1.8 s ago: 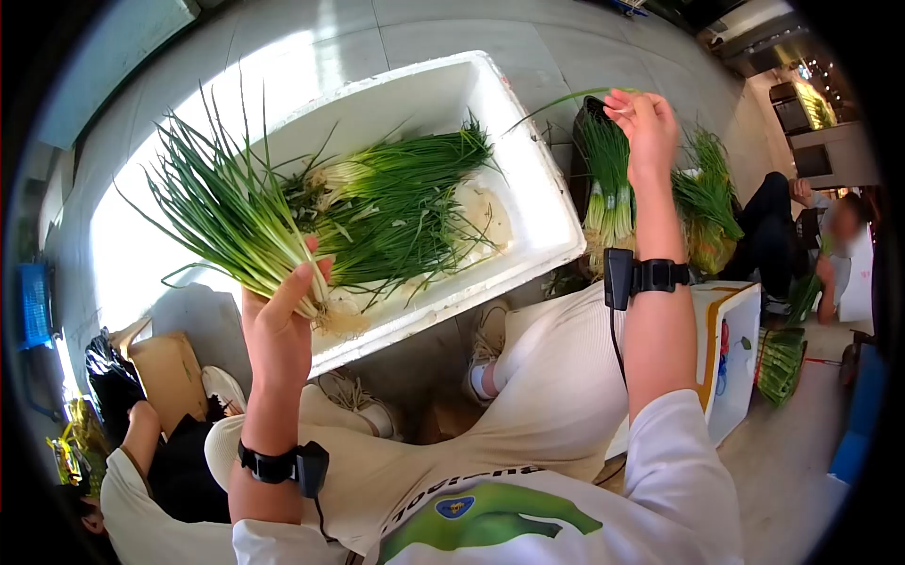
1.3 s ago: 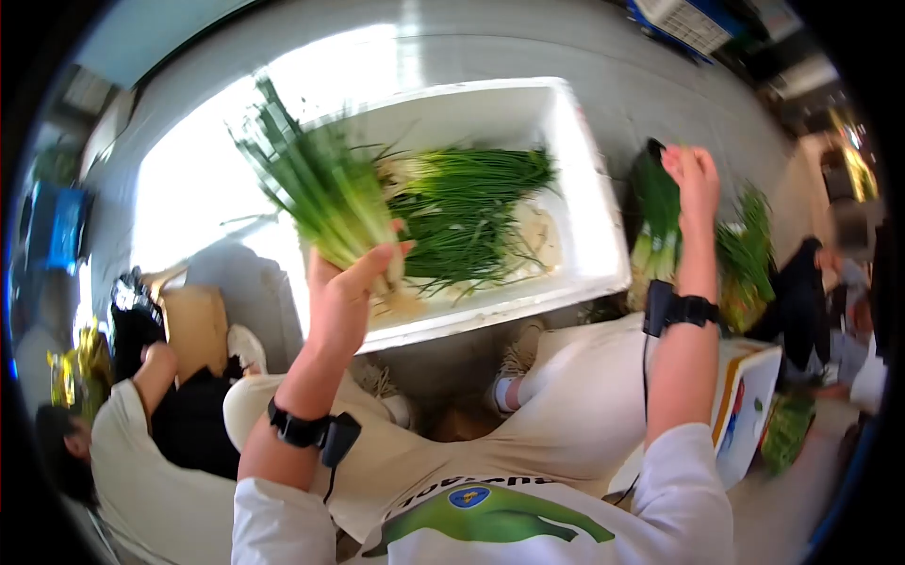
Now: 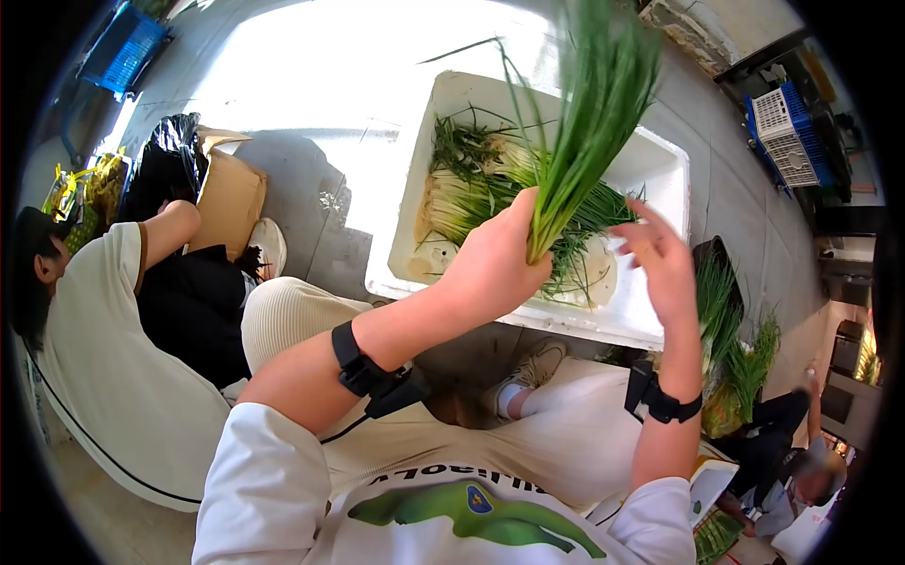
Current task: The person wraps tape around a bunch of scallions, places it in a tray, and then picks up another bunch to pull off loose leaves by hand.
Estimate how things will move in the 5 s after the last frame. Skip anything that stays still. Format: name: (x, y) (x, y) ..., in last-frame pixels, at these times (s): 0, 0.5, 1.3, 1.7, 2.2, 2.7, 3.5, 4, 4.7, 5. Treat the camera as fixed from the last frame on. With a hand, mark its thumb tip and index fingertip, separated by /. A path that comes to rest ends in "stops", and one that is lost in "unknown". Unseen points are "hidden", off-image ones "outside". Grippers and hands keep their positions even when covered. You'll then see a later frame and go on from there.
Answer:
large bunch of scallions: (580, 148) (599, 186) (607, 209) (604, 205) (593, 204) (594, 205) (570, 193) (589, 191) (587, 194) (567, 195)
left hand: (547, 253)/(544, 201) (555, 282)/(546, 194) (554, 231)/(543, 234) (564, 241)/(550, 231) (566, 252)/(561, 235) (567, 260)/(558, 235) (570, 264)/(552, 226) (575, 267)/(556, 225) (579, 236)/(571, 226) (579, 250)/(572, 235)
right hand: (625, 230)/(625, 205) (565, 235)/(559, 225) (598, 243)/(575, 206) (593, 246)/(570, 210) (587, 243)/(573, 222) (592, 248)/(584, 220) (581, 249)/(602, 259) (601, 248)/(588, 230) (597, 243)/(586, 230) (585, 240)/(577, 223)

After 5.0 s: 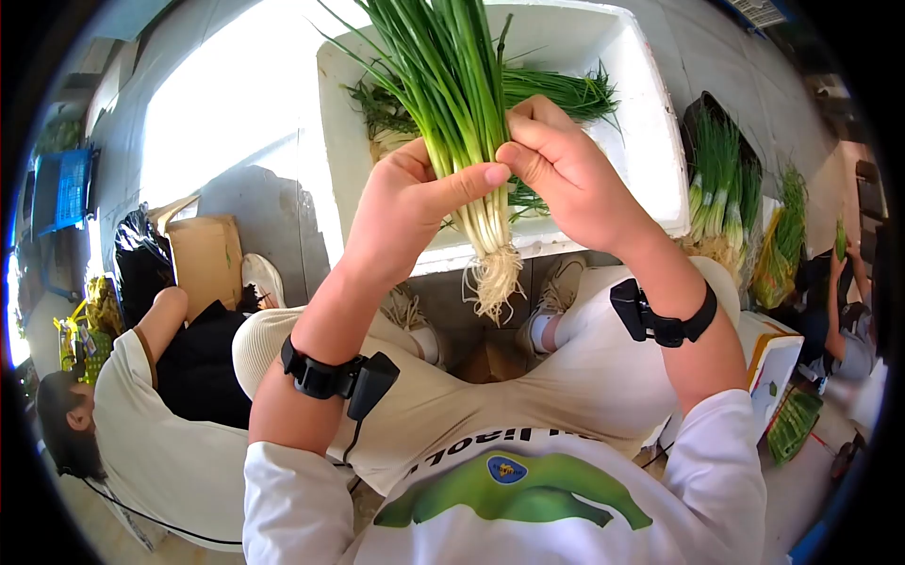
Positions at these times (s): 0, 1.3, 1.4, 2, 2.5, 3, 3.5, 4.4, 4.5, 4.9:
large bunch of scallions: (455, 106) (443, 111) (444, 110) (424, 116) (418, 118) (418, 119) (411, 113) (398, 102) (411, 95) (440, 96)
left hand: (497, 163)/(492, 147) (481, 147)/(487, 139) (481, 148)/(485, 142) (470, 144)/(470, 142) (465, 138)/(464, 134) (461, 140)/(461, 136) unknown
right hand: (501, 148)/(486, 131) (507, 205)/(516, 195) (506, 202)/(512, 197) (507, 192)/(501, 191) (507, 203)/(511, 191) (499, 198)/(504, 199) (513, 187)/(528, 177) (635, 92)/(649, 81) (673, 90)/(685, 81) (716, 115)/(716, 115)

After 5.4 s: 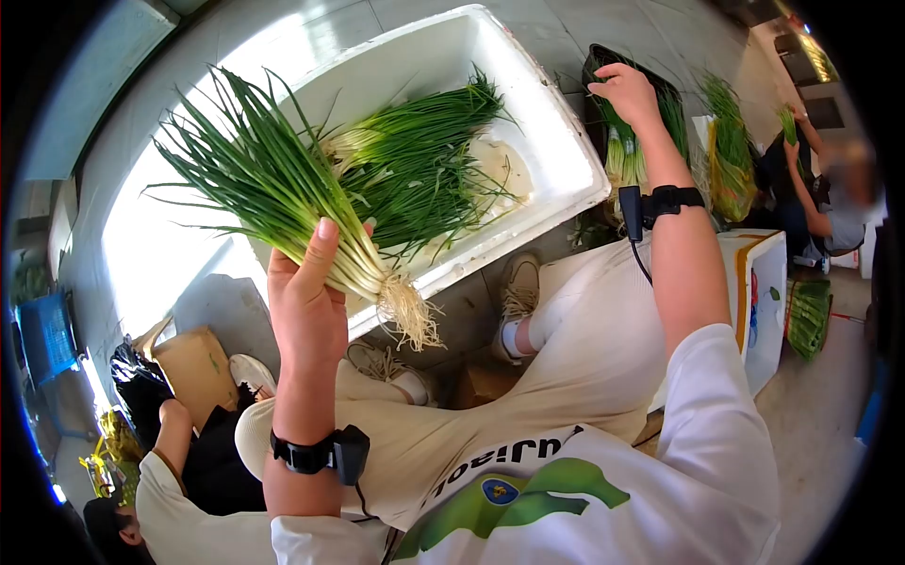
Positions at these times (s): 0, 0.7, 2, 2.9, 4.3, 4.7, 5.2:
large bunch of scallions: (287, 195) (286, 186) (378, 164) (328, 166) (292, 195) (276, 198) (239, 217)
left hand: (321, 219)/(326, 200) (324, 217)/(325, 197) (372, 274)/(375, 254) (351, 245)/(346, 221) (365, 250)/(332, 214) (359, 247)/(318, 218) (312, 248)/(274, 208)
right hand: (588, 82)/(597, 72) (541, 58)/(541, 50) (414, 105)/(354, 94) (404, 74)/(348, 159) (351, 207)/(358, 177) (321, 259)/(336, 230) (313, 215)/(329, 206)

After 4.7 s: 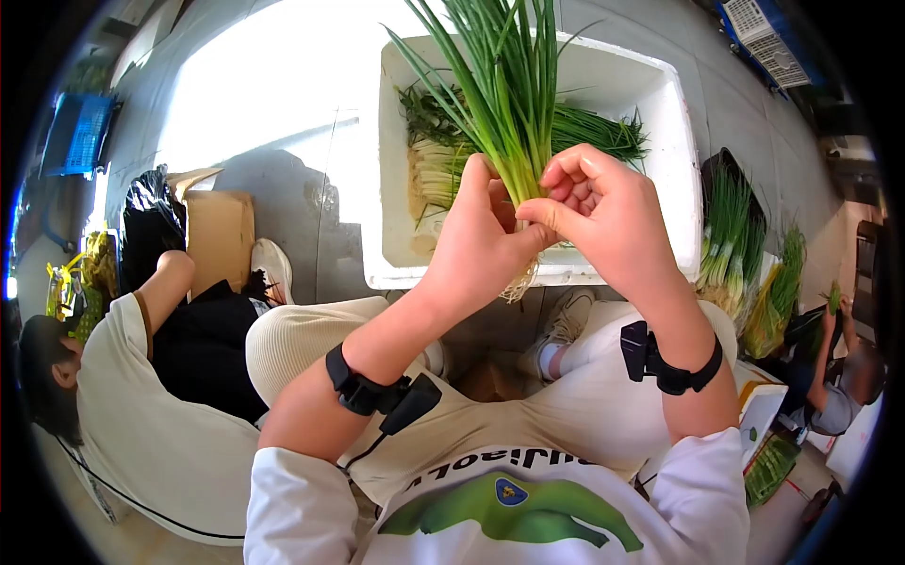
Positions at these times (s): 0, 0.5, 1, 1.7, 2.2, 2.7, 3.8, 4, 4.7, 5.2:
large bunch of scallions: (509, 120) (481, 111) (450, 102) (475, 94) (497, 94) (506, 116) (562, 175) (571, 183) (560, 186) (566, 176)
single thin scallion: hidden (627, 145) (619, 128) (601, 131) (562, 87) (566, 70) hidden hidden hidden hidden
left hand: (564, 218)/(528, 165) (559, 195)/(512, 128) (526, 165)/(494, 123) (537, 182)/(506, 128) (558, 222)/(528, 146) (543, 198)/(542, 153) (538, 232)/(532, 130) (546, 222)/(547, 112) (527, 209)/(516, 156) (542, 232)/(509, 81)
right hand: (527, 205)/(554, 189) (582, 170)/(591, 171) (547, 194)/(555, 174) (551, 184)/(556, 159) (557, 188)/(564, 165) (576, 165)/(593, 114) (641, 175)/(617, 152) (648, 197)/(629, 175) (662, 261)/(607, 96) (677, 162)/(651, 171)

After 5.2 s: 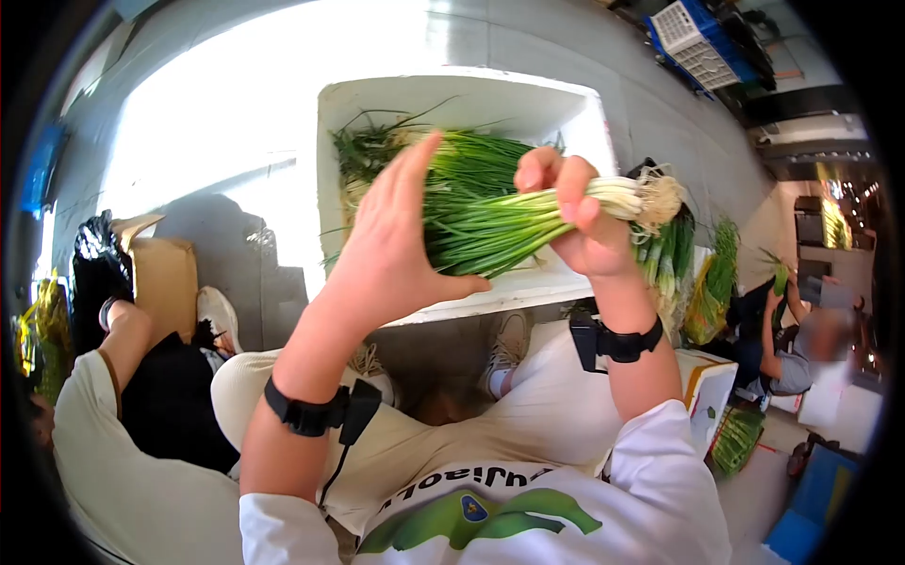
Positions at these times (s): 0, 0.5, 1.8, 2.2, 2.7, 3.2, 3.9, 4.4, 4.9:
large bunch of scallions: (495, 226) (507, 236) (314, 162) (319, 163) (320, 167) (312, 146) (396, 199) (375, 188) (381, 200)
small bunch of scallions: (478, 153) (478, 153) (477, 150) (475, 151) (480, 151) (573, 113) (527, 157) (496, 142) (513, 173)
left hand: (477, 272)/(442, 139) (518, 303)/(488, 163) (348, 162)/(336, 175) (353, 160)/(335, 181) (348, 173)/(335, 184) (382, 170)/(369, 163) (470, 265)/(424, 251) (458, 251)/(415, 242) (456, 250)/(415, 244)
right hand: (593, 205)/(570, 212) (576, 215)/(556, 224) (431, 155)/(431, 146) (429, 158)/(419, 146) (440, 155)/(442, 140) (631, 71)/(596, 40) (601, 128)/(586, 83) (523, 151)/(473, 92) (520, 185)/(489, 146)

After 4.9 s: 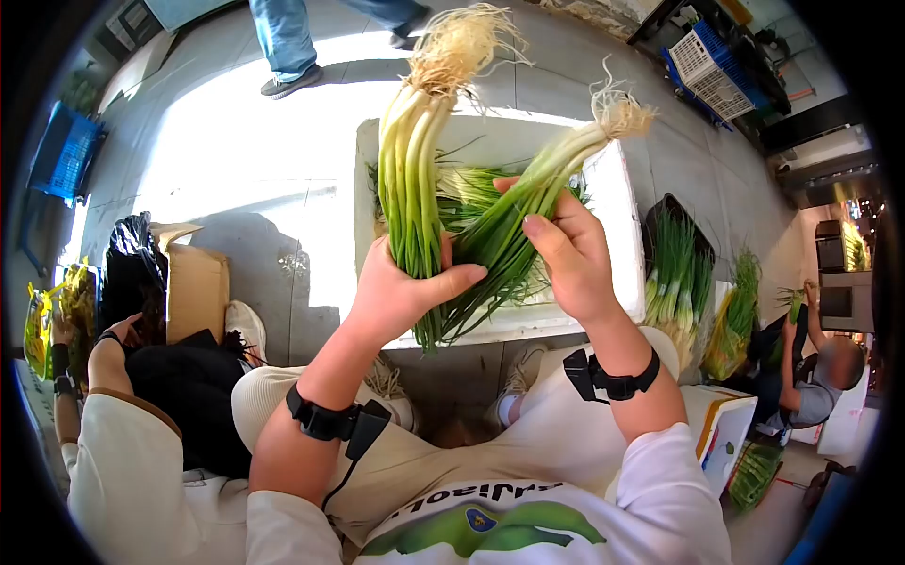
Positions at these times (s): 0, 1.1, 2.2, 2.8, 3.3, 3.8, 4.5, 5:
large bunch of scallions: (412, 226) (451, 234) (461, 241) (458, 244) (446, 229) (455, 232) stops
small bunch of scallions: (526, 205) (547, 243) (540, 240) (532, 242) (521, 230) (522, 233) (536, 240) (528, 238)
long scallion leaf with pale end: hidden hidden hidden (576, 227) (638, 197) (645, 185) (674, 170) (672, 202)
left hand: (475, 272)/(439, 266) (503, 305)/(465, 279) (489, 291)/(470, 261) (484, 291)/(469, 263) (477, 280)/(461, 259) (479, 284)/(465, 258) (482, 289)/(466, 263) (479, 282)/(462, 261)
right hand: (529, 214)/(504, 181) (554, 236)/(542, 245) (593, 222)/(587, 198) (631, 190)/(636, 187) (712, 165)/(701, 153) (571, 255)/(582, 191) (644, 172)/(642, 167) (682, 193)/(671, 190)

